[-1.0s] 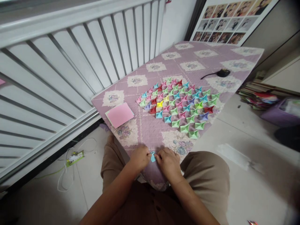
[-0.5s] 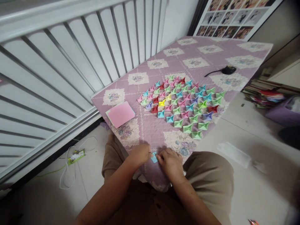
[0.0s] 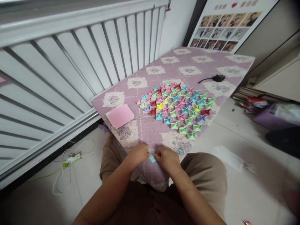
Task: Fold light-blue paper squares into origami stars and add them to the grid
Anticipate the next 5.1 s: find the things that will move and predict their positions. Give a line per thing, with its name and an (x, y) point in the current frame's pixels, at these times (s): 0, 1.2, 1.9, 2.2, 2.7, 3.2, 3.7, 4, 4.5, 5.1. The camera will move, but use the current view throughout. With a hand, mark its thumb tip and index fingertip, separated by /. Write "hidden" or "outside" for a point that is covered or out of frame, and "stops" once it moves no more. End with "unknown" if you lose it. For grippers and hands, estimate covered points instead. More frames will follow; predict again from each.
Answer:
left hand: (150, 155)/(148, 154) (150, 155)/(147, 152) (148, 160)/(151, 158) (150, 155)/(152, 154) (149, 158)/(148, 160) (149, 155)/(149, 156) (149, 155)/(149, 156) (148, 156)/(147, 157) (148, 159)/(146, 159) (147, 161)/(147, 160)
right hand: (155, 154)/(159, 155) (158, 156)/(159, 155) (154, 161)/(153, 157) (155, 157)/(154, 157) (155, 159)/(153, 159) (155, 157)/(152, 157) (155, 157)/(152, 157) (154, 157)/(154, 158) (154, 160)/(153, 161) (154, 162)/(151, 160)

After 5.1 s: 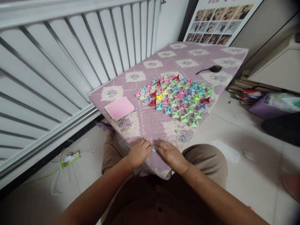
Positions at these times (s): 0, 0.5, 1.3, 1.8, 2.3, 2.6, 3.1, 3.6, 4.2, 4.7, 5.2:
left hand: (150, 150)/(151, 149) (150, 154)/(154, 148) (150, 154)/(154, 148) (150, 151)/(152, 146) (152, 155)/(157, 148) (152, 156)/(156, 149) (151, 157)/(156, 149) (150, 156)/(156, 149) (147, 150)/(151, 144) (151, 146)/(152, 145) (151, 145)/(152, 144)
right hand: (158, 150)/(154, 149) (161, 154)/(155, 148) (159, 146)/(159, 147) (158, 146)/(161, 145) (158, 146)/(161, 145) (160, 146)/(162, 145) (156, 146)/(161, 144) (157, 146)/(161, 145) (158, 146)/(158, 146) (159, 146)/(159, 146) (156, 144)/(155, 145)

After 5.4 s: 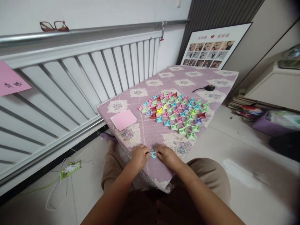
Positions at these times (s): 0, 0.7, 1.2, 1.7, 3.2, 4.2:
light-blue origami star: (153, 154) (153, 150) (155, 153) (152, 155) (158, 155) (161, 152)
left hand: (150, 153)/(151, 154) (146, 151)/(147, 152) (147, 154)/(150, 153) (148, 156)/(151, 155) (151, 157)/(154, 154) (154, 159)/(158, 156)
right hand: (155, 153)/(155, 155) (158, 152)/(158, 152) (160, 154)/(159, 155) (156, 155)/(154, 154) (166, 153)/(161, 152) (163, 159)/(162, 156)

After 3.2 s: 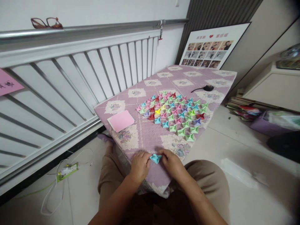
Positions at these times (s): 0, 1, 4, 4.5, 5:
light-blue origami star: (156, 158) (158, 156) (162, 88) (157, 92) (157, 92)
right hand: (164, 156)/(158, 155) (160, 162)/(160, 159) (162, 86)/(162, 88) unknown

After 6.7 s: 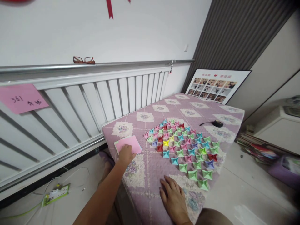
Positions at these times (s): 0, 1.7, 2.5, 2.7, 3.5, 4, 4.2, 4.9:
left hand: (134, 153)/(131, 150) (133, 147)/(135, 144) (135, 150)/(136, 146) (134, 149)/(136, 145) (134, 149)/(136, 145) (135, 151)/(137, 147) (135, 151)/(138, 148) (135, 151)/(135, 151)

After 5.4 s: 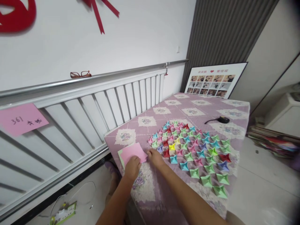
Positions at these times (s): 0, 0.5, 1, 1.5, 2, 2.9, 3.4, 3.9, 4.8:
light-blue paper square: hidden hidden (142, 149) (141, 146) (164, 170) (170, 213) (168, 209) (168, 208) (168, 206)
left hand: (140, 163)/(141, 162) (131, 162)/(123, 154) (131, 163)/(125, 155) (133, 164)/(126, 155) (141, 179)/(136, 163) outside/(164, 222) (154, 221)/(155, 224) (154, 215)/(152, 203) outside/(172, 211)
right hand: (149, 152)/(147, 155) (141, 148)/(141, 148) (139, 147)/(140, 149) (142, 144)/(145, 147) (172, 164)/(172, 167) outside (186, 221)/(182, 217) (182, 210)/(181, 199) (181, 208)/(181, 199)

